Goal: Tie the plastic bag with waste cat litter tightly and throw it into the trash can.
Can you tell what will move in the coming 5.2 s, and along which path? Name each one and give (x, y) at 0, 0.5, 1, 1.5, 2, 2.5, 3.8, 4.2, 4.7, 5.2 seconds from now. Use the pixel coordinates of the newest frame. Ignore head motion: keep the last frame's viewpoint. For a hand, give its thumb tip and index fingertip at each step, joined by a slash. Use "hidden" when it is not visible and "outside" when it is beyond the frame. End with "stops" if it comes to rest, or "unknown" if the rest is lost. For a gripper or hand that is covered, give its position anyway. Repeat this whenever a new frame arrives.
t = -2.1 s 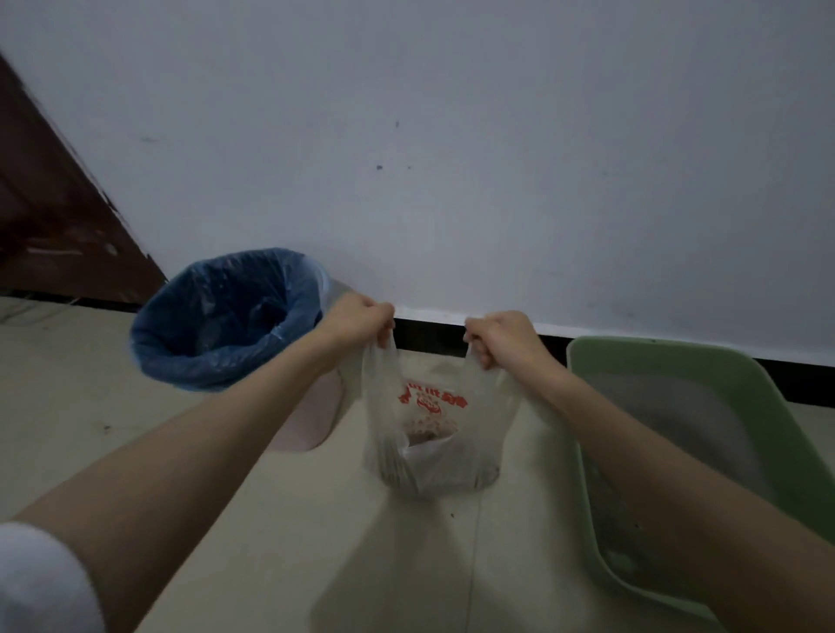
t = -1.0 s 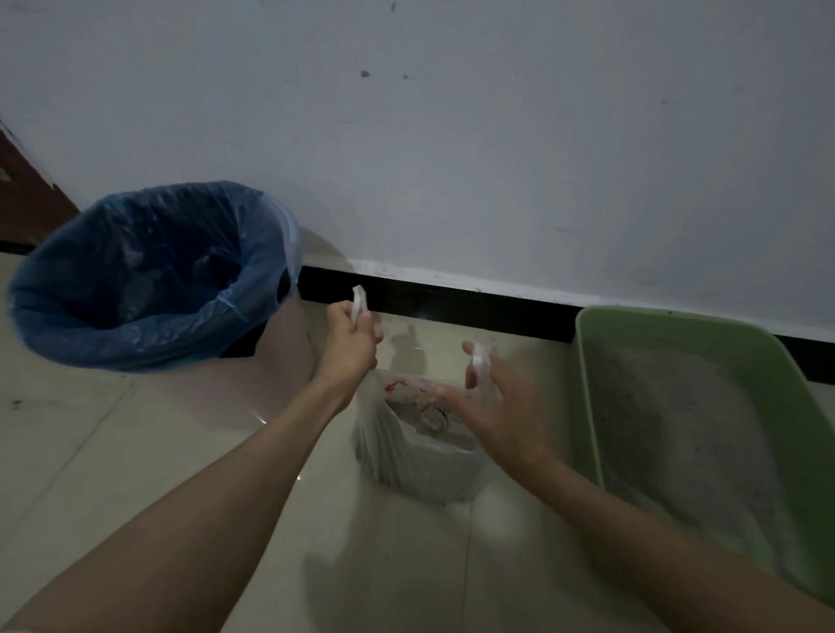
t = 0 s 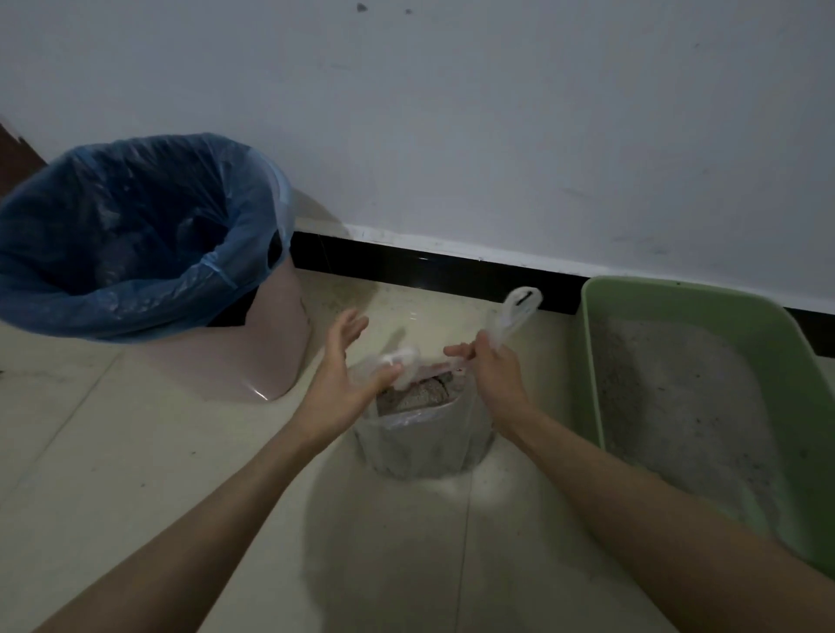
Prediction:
left hand: (409, 366)/(361, 309) (408, 387)/(405, 349) (347, 323)/(387, 323) (358, 315)/(373, 342) (413, 349)/(418, 386) (413, 367)/(392, 379) (365, 366)/(383, 364) (353, 354)/(342, 355) (325, 371)/(319, 374) (448, 352)/(444, 337)
right hand: (483, 335)/(453, 359) (500, 331)/(479, 346) (518, 316)/(492, 328) (485, 320)/(483, 340) (439, 355)/(443, 330) (440, 338)/(441, 352) (472, 336)/(459, 330) (490, 361)/(503, 362) (546, 374)/(553, 364) (487, 312)/(479, 315)

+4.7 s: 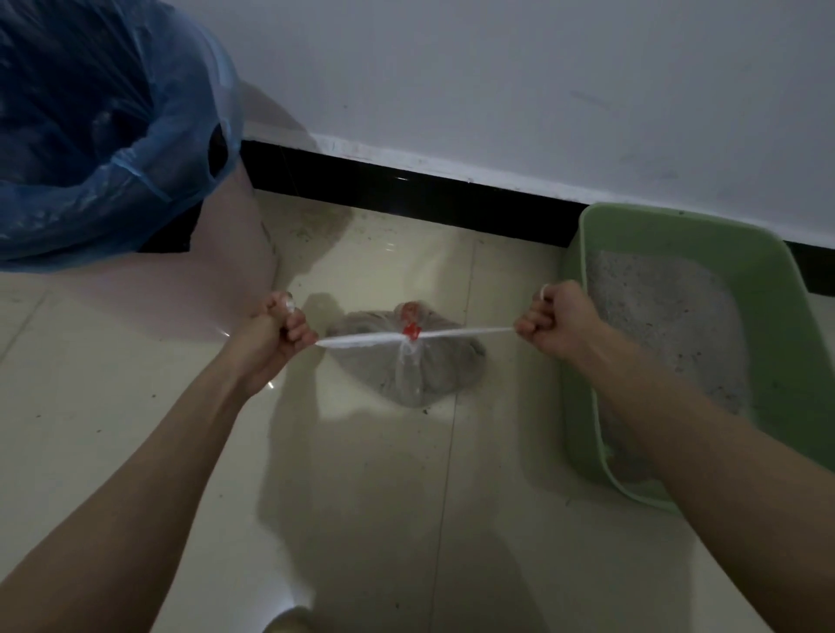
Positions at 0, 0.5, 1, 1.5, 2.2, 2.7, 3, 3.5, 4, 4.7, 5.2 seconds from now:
translucent plastic bag of waste cat litter: (408, 358) (415, 369) (416, 368) (391, 361) (416, 370) (416, 369) (410, 372) (408, 373) (414, 371) stops
left hand: (296, 306)/(289, 310) (437, 285)/(432, 268) (398, 235)/(411, 254) (368, 254)/(375, 250) (382, 334)/(393, 331) (419, 331)/(419, 341) (412, 332)/(416, 338) (410, 323)/(415, 343) (411, 321)/(406, 327) (387, 335)/(390, 337) (380, 342)/(377, 351)
right hand: (540, 310)/(550, 299) (485, 238)/(476, 242) (443, 324)/(432, 302) (399, 320)/(399, 325) (423, 342)/(417, 339) (423, 326)/(430, 325) (420, 327)/(421, 327) (415, 331)/(415, 325) (435, 317)/(433, 321) (458, 329)/(465, 336) (480, 283)/(491, 297)

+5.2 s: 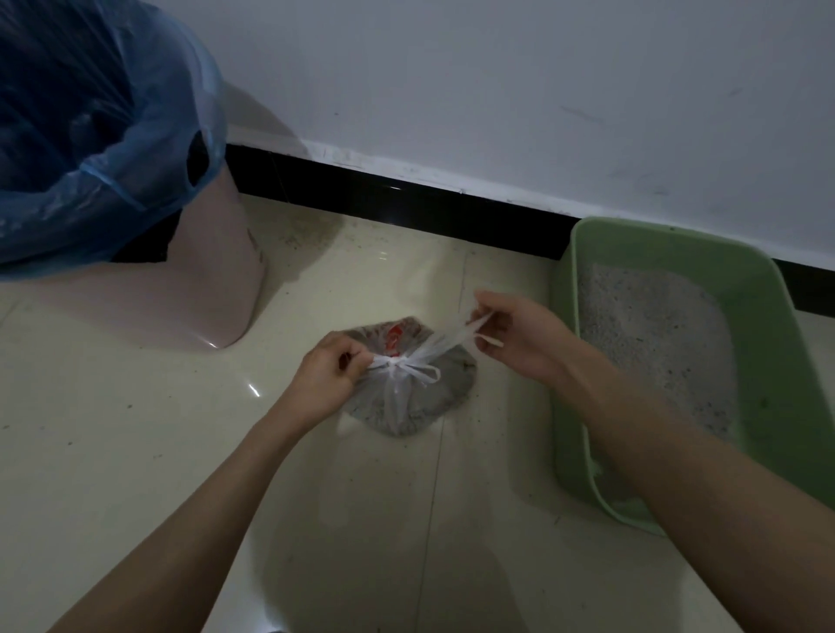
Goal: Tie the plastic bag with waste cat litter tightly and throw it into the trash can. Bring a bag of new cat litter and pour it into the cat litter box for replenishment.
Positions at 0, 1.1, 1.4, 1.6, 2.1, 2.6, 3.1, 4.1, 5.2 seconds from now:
translucent plastic bag of waste cat litter: (404, 381) (402, 283) (330, 115) outside outside (124, 213) (164, 210) stops
left hand: (368, 354)/(364, 364) (86, 227)/(92, 173) (84, 244)/(100, 209) (83, 247)/(102, 212) (83, 255)/(103, 211) (90, 270)/(104, 213) (59, 251)/(57, 175) unknown
right hand: (470, 297)/(481, 312) outside unknown

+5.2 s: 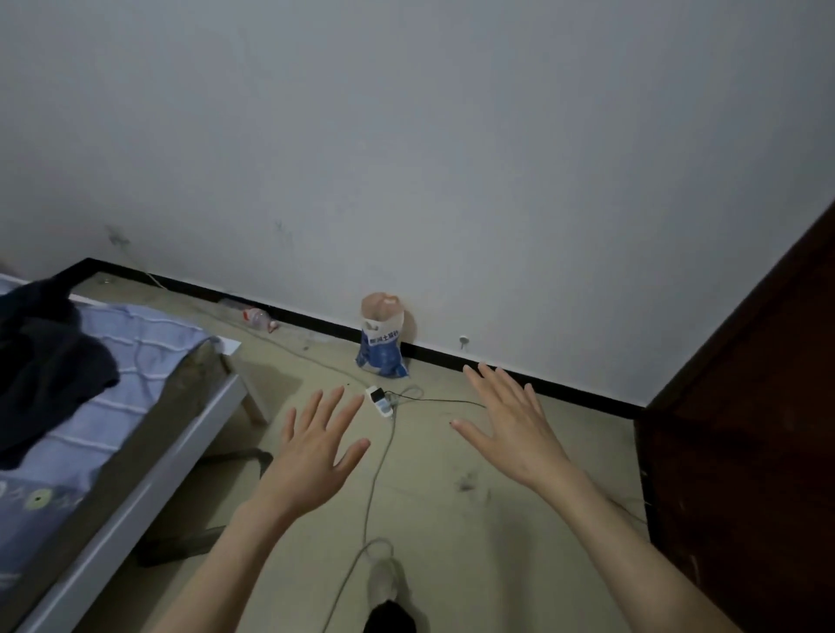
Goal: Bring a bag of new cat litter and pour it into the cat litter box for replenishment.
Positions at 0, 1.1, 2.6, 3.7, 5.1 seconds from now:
blue and white cat litter bag: (382, 339) (382, 339) (386, 330) (524, 428) outside
left hand: (364, 440)/(358, 385) (364, 266)/(356, 263) (350, 286)/(355, 287) (555, 337)/(548, 348) outside
right hand: (454, 414)/(467, 359) (400, 249)/(402, 243) (396, 289)/(397, 288) (574, 435)/(560, 420) outside

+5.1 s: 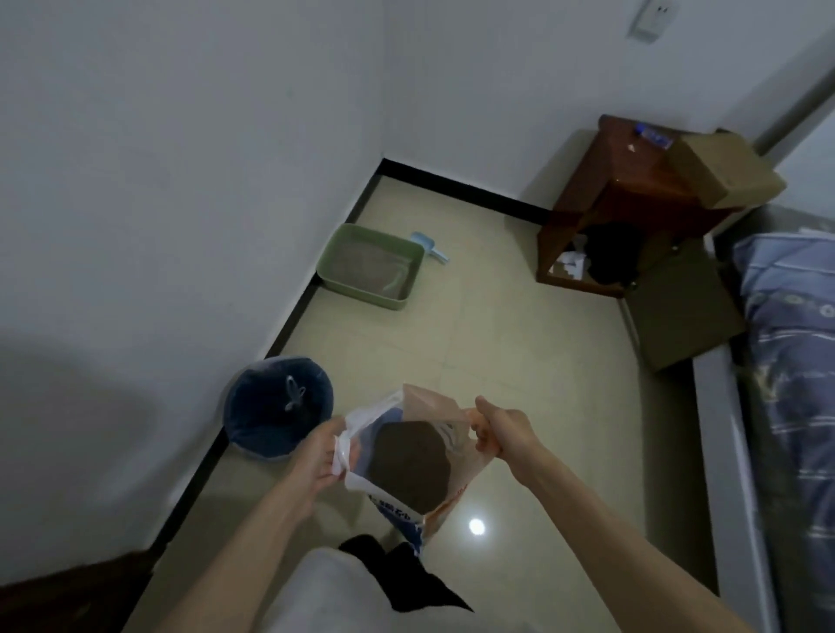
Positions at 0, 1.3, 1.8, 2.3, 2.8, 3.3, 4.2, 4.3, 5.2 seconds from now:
blue and white cat litter bag: (412, 465) (502, 212) (480, 234) (482, 246) (486, 243) (486, 244) (472, 256) (470, 257) (463, 249)
left hand: (348, 428)/(360, 443) (475, 223)/(477, 235) (457, 241)/(465, 240) (466, 233)/(466, 240) (475, 228)/(473, 237) (487, 241)/(480, 229) (480, 241)/(481, 245) (478, 241)/(480, 246) (430, 223)/(429, 228)
right hand: (478, 398)/(469, 425) (516, 194)/(520, 197) (485, 216)/(491, 221) (489, 226)/(486, 230) (487, 248)/(493, 235) (494, 257)/(494, 261) (469, 279)/(473, 283) (471, 280)/(471, 290) (480, 250)/(481, 256)

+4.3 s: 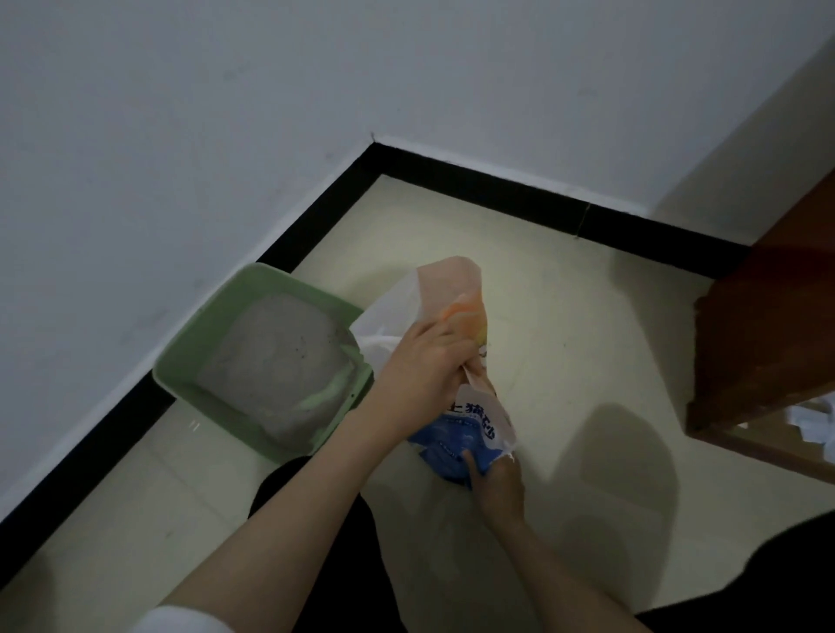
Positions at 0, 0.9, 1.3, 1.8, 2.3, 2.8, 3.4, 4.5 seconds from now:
blue and white cat litter bag: (450, 395) (397, 392) (383, 394) (372, 372) (359, 371) (346, 351) (347, 352) (331, 359)
left hand: (454, 365)/(467, 378) (287, 294)/(283, 309) (372, 366)/(372, 303) (387, 344)/(387, 341) (395, 368)/(394, 364) (315, 287)/(326, 291) (307, 286)/(319, 294) (287, 294)/(293, 300)
right hand: (465, 442)/(481, 447) (483, 374)/(482, 401) (452, 350)/(461, 380) (434, 352)/(439, 374) (501, 396)/(497, 407) (463, 298)/(466, 326) (463, 264)/(468, 287) (434, 239)/(440, 283)

